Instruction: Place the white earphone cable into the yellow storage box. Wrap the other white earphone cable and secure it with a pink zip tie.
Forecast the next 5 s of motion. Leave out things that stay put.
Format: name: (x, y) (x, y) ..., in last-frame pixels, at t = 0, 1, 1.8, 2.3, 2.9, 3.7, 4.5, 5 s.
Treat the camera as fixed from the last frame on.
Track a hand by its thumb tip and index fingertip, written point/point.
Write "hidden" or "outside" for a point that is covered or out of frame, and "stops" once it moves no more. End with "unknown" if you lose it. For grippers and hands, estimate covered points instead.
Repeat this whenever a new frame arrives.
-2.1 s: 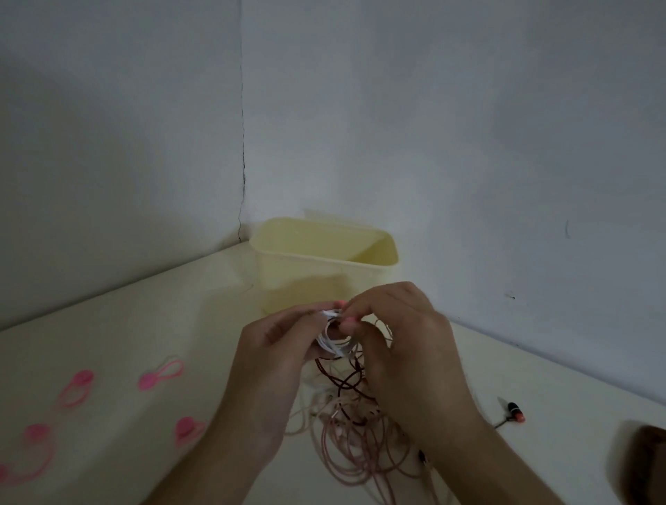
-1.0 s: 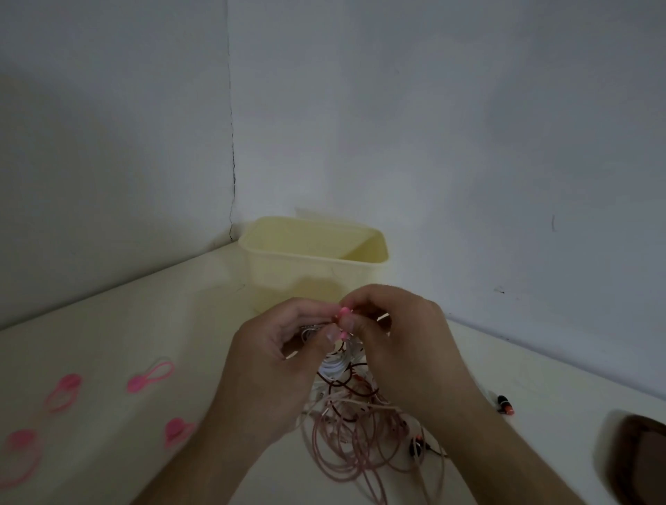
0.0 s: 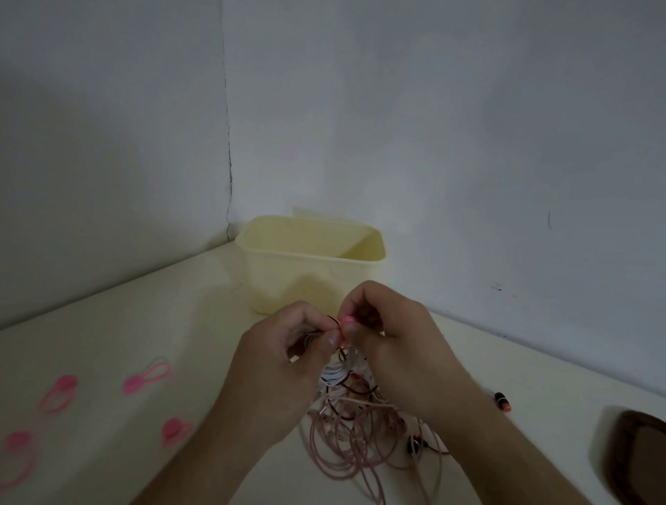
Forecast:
coiled white earphones with pink tie: (336, 362) (362, 287) (355, 277) hidden hidden hidden hidden hidden
white earphone cable: hidden (395, 355) (395, 355) (395, 355) (393, 373) (469, 258) (370, 348) (346, 342)
tangle of red and pink earphones: (354, 427) (354, 427) (354, 427) (354, 427) (370, 432) (392, 414) (383, 427) (383, 427)
left hand: (333, 338)/(338, 338) (308, 279)/(297, 230) (308, 329)/(314, 298) (310, 329)/(310, 269) (360, 393)/(362, 394) (344, 374)/(349, 381) (376, 374)/(379, 327) (333, 346)/(350, 334)
right hand: (348, 324)/(346, 326) (386, 277)/(383, 289) (381, 278)/(366, 258) (419, 304)/(384, 275) (390, 379)/(370, 368) (465, 255)/(460, 219) (374, 332)/(346, 276) (407, 289)/(394, 276)

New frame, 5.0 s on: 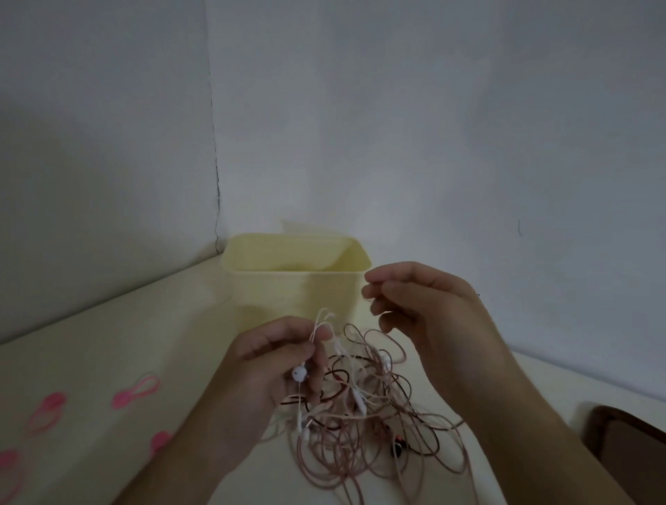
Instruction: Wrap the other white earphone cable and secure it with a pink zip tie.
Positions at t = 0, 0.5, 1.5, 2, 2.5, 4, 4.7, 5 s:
white earphone cable: (323, 349) (321, 320) (355, 303) (349, 296) (321, 332) (314, 307) (345, 274) (352, 262)
white earphone cable: hidden hidden hidden hidden (328, 426) (316, 433) (312, 408) (336, 382)
left hand: (315, 354)/(332, 342) (287, 334)/(307, 306) (339, 353)/(302, 277) (302, 324)/(322, 341) (313, 323)/(327, 333) (297, 312)/(298, 341) (276, 305)/(258, 349) (263, 297)/(260, 338)
right hand: (384, 298)/(370, 286) (372, 364)/(352, 360) (378, 305)/(344, 294) (386, 292)/(369, 300) (350, 323)/(351, 338) (345, 321)/(344, 324) (402, 246)/(395, 303) (429, 225)/(413, 296)

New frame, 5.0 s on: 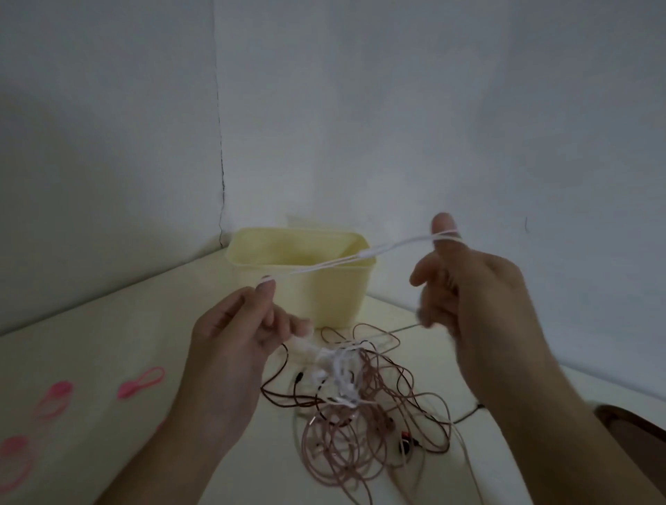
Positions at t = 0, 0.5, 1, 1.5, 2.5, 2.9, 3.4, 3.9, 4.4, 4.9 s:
white earphone cable: (362, 254) (360, 265) (367, 284) (370, 310) (301, 333) (382, 278) (400, 282) (412, 274) (452, 304) (379, 330)
white earphone cable: (341, 375) (360, 364) (323, 393) (308, 410) (313, 428) (319, 411) (315, 380) (280, 369) (283, 375) (298, 400)
left hand: (269, 289)/(266, 330) (252, 283)/(225, 330) (241, 286)/(220, 335) (242, 285)/(213, 333) (294, 307)/(285, 338) (324, 335)/(318, 352) (309, 360)/(334, 342) (256, 363)/(285, 337) (265, 354)/(281, 344) (384, 390)/(386, 381)
right hand: (438, 219)/(420, 291) (471, 226)/(474, 278) (489, 228)/(488, 278) (472, 246)/(466, 294) (291, 367)/(290, 360) (448, 236)/(441, 268) (492, 238)/(477, 249) (526, 239)/(522, 258) (452, 266)/(425, 279) (373, 293)/(363, 312)

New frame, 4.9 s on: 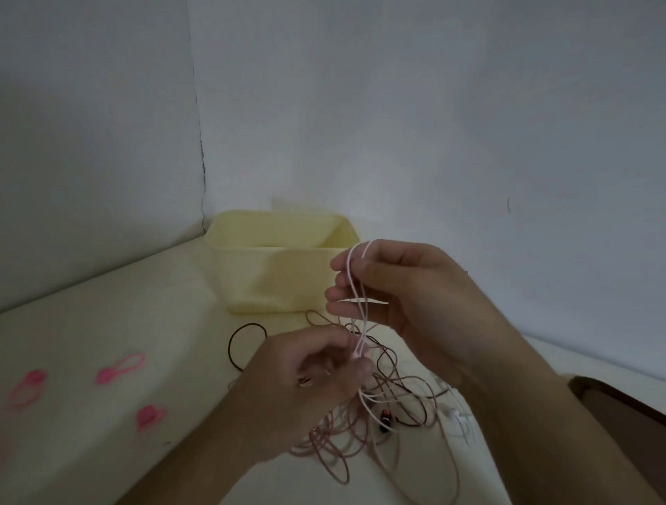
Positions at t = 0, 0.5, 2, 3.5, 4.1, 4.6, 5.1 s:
white earphone cable: (360, 307) (370, 306) (352, 237) (296, 297) (322, 269) (289, 301) (373, 252)
white earphone cable: (276, 378) (296, 412) stops
left hand: (365, 366)/(368, 358) (340, 330)/(346, 334) (238, 277)/(244, 277) (236, 306)/(230, 317) (191, 314)/(195, 302) (263, 307)/(279, 314) (261, 306)/(271, 301)
right hand: (354, 271)/(344, 290) (373, 271)/(358, 281) (448, 198)/(427, 242) (358, 309)/(357, 315) (435, 241)/(437, 271) (367, 305)/(359, 271) (488, 229)/(510, 233)

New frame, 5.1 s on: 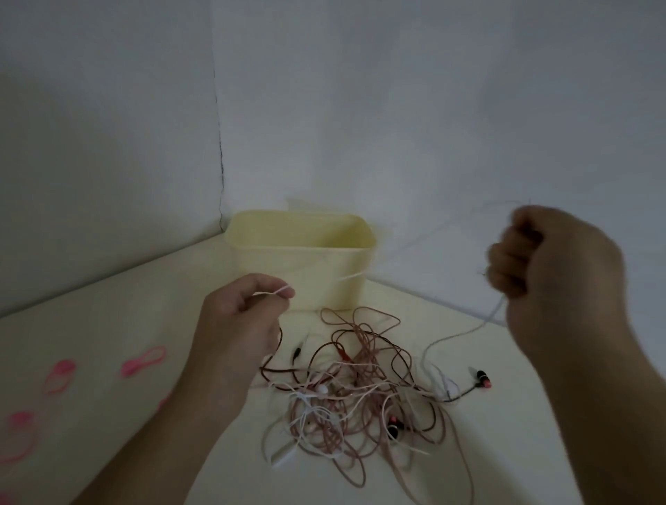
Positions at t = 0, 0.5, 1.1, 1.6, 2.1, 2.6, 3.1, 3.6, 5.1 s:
white earphone cable: (390, 253) (331, 300) (386, 251) (324, 320) (339, 316) (343, 321) (320, 259) (302, 301) (384, 243)
left hand: (278, 304)/(288, 300) (312, 297)/(329, 312) (303, 297)/(307, 317) (321, 303)/(335, 310) (311, 301)/(328, 304) (309, 297)/(322, 298) (240, 259)/(252, 247) (229, 270)/(232, 277) (326, 315)/(340, 326)
right hand: (508, 232)/(532, 236) (332, 332)/(320, 270) (493, 219)/(502, 230) (374, 372)/(345, 342) (383, 351)/(391, 354) (392, 355)/(407, 370) (392, 299)/(388, 318) (354, 313)/(348, 327) (397, 256)/(408, 264)

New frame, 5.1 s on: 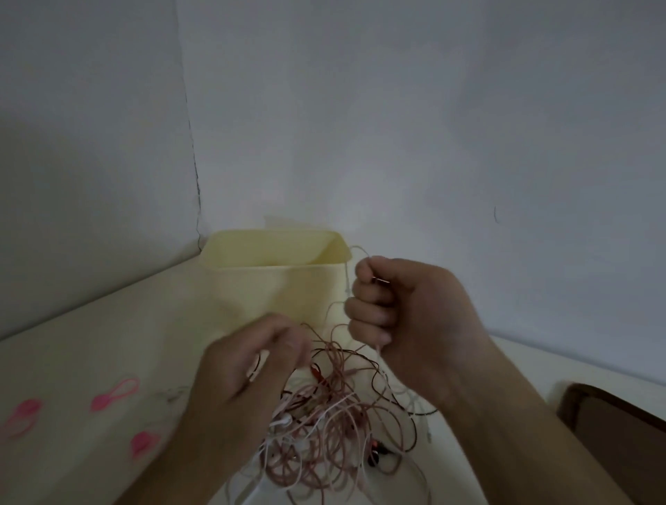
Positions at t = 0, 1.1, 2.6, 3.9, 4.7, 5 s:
white earphone cable: (352, 260) (321, 311) (317, 312) (301, 349) (306, 350) (300, 346)
left hand: (297, 336)/(313, 345) (251, 305)/(269, 313) (293, 334)/(305, 349) (307, 349)/(327, 334) (304, 335)/(320, 349) (304, 336)/(324, 346)
right hand: (366, 273)/(375, 280) (417, 295)/(396, 299) (376, 288)/(396, 296) (324, 328)/(327, 347) (313, 319)/(326, 344) (323, 308)/(333, 335)

